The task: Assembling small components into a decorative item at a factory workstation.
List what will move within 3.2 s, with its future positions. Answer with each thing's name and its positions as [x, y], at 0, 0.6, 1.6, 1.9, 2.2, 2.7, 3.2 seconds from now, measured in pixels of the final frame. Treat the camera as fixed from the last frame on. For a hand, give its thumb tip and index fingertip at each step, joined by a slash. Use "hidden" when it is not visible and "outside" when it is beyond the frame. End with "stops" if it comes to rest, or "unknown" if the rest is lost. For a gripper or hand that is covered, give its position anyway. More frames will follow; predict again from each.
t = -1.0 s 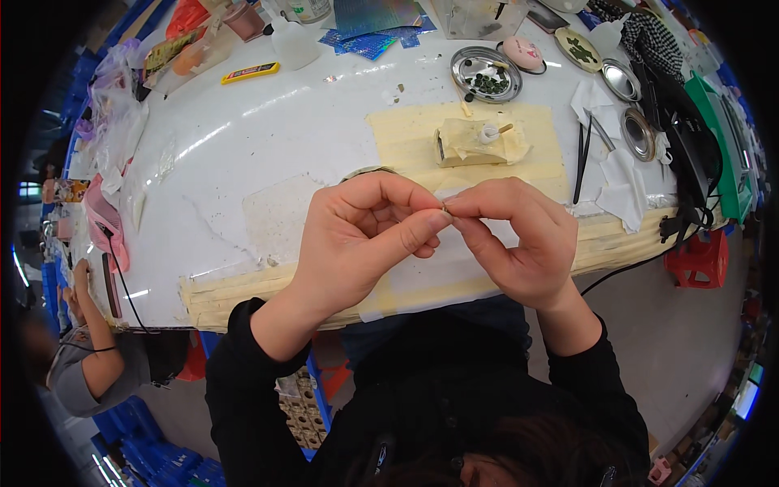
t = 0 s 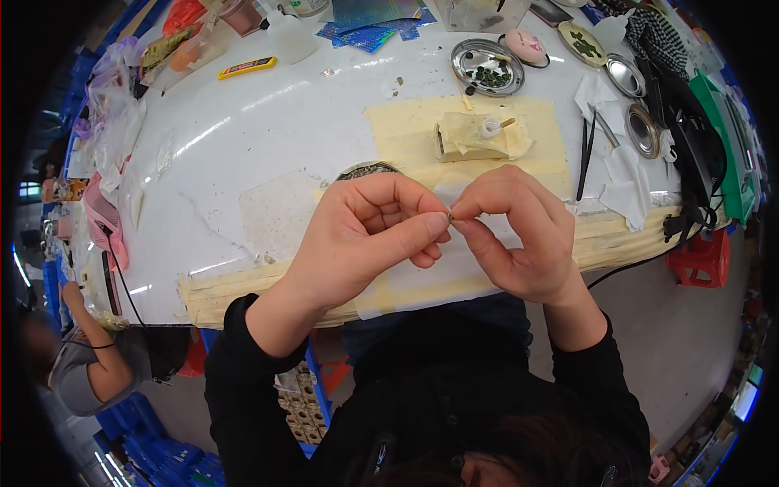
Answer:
left hand: [434, 220]/[439, 215] [433, 216]/[433, 214] [438, 226]/[439, 219] [440, 233]/[441, 219] [430, 237]/[435, 223] [431, 221]/[433, 211] [430, 207]/[433, 207]

